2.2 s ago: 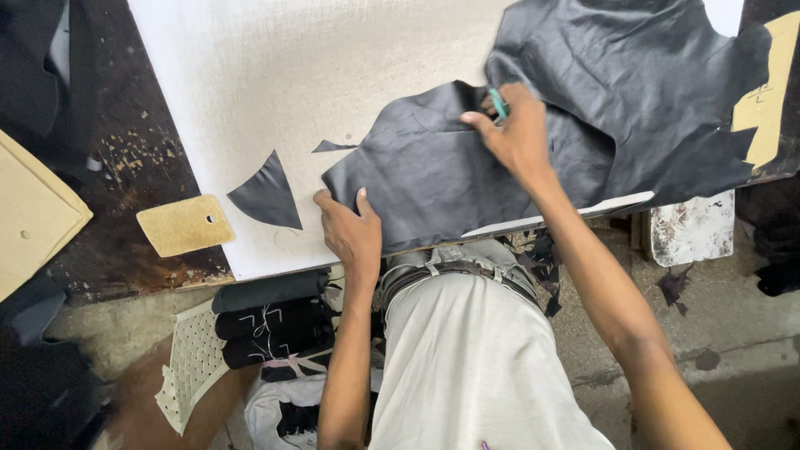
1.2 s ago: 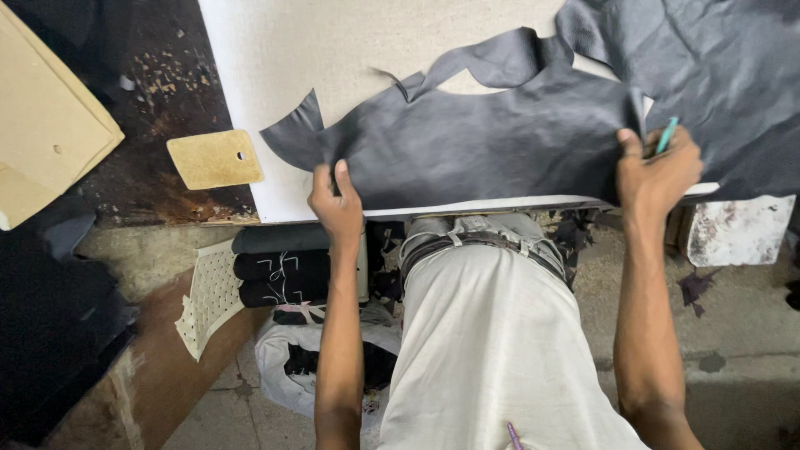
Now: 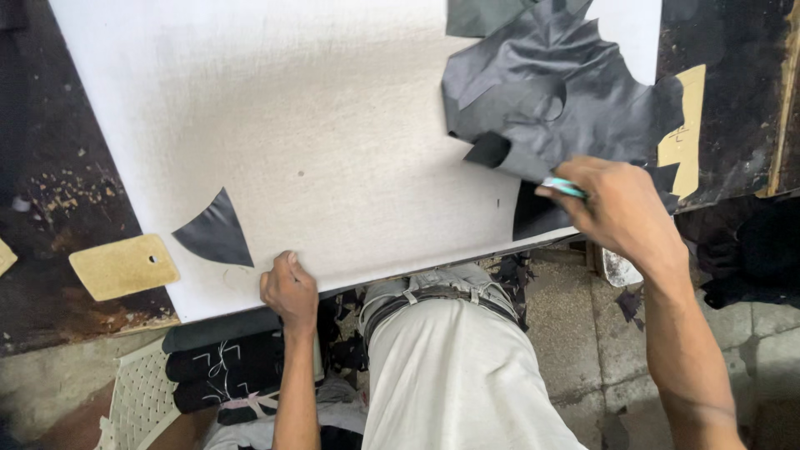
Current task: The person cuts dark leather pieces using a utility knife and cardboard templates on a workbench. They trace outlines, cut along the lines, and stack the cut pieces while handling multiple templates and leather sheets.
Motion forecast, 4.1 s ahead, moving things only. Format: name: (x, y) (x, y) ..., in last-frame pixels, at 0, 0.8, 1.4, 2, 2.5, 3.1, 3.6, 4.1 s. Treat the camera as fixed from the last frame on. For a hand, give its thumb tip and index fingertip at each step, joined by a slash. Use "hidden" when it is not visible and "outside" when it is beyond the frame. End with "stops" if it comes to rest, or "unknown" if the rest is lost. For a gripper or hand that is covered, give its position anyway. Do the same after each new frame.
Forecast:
teal utility knife: (562, 188) (628, 7) (451, 231) (456, 202) (496, 206) (400, 273) (352, 264) (356, 283)
long tapered leather strip: (510, 157) (437, 207) (365, 256) (376, 236) (408, 214) (396, 234) (403, 236) (415, 236)
left hand: (290, 254)/(292, 255) (374, 190)/(392, 200) (134, 291)/(194, 270) (312, 255)/(288, 240) (322, 253)/(325, 247) (331, 263)/(313, 253) (333, 258)/(315, 256) (332, 259)/(323, 271)
right hand: (548, 192)/(556, 185) (582, 2)/outside (423, 253)/(424, 260) (441, 220)/(446, 214) (489, 197)/(485, 195) (410, 289)/(402, 267) (352, 269)/(350, 247) (362, 299)/(356, 276)

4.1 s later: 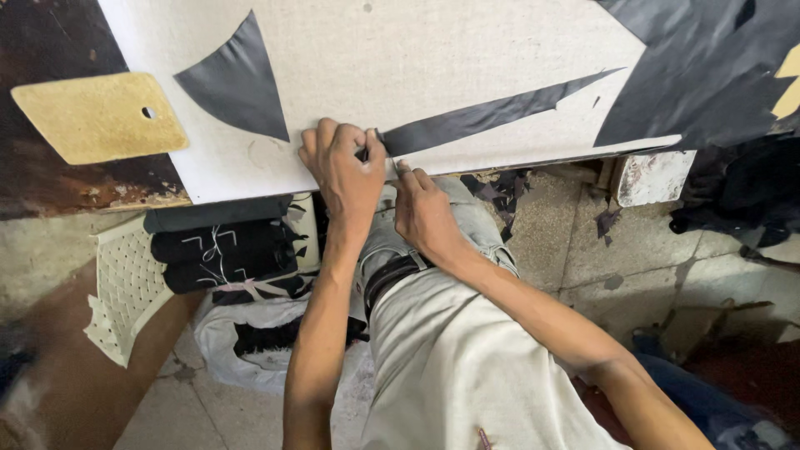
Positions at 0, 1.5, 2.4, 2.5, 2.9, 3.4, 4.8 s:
teal utility knife: (399, 169) (525, 80) (547, 132) (591, 149) (657, 142) (659, 139) (562, 177)
large irregular dark leather hide: (712, 63) (712, 63) (606, 3) outside (504, 22) (543, 38) hidden
long tapered leather strip: (481, 119) (610, 14) hidden hidden hidden hidden hidden
small rectangular leather piece: hidden (509, 107) (559, 148) (564, 152) (624, 124) (628, 128) (533, 169)
left hand: (372, 136)/(362, 149) (601, 15)/(592, 4) outside outside outside (546, 23)/outside outside
right hand: (404, 189)/(400, 161) (520, 98)/(527, 72) (555, 152)/(543, 123) (585, 164)/(579, 151) (634, 145)/(637, 153) (634, 146)/(639, 154) (534, 177)/(545, 187)

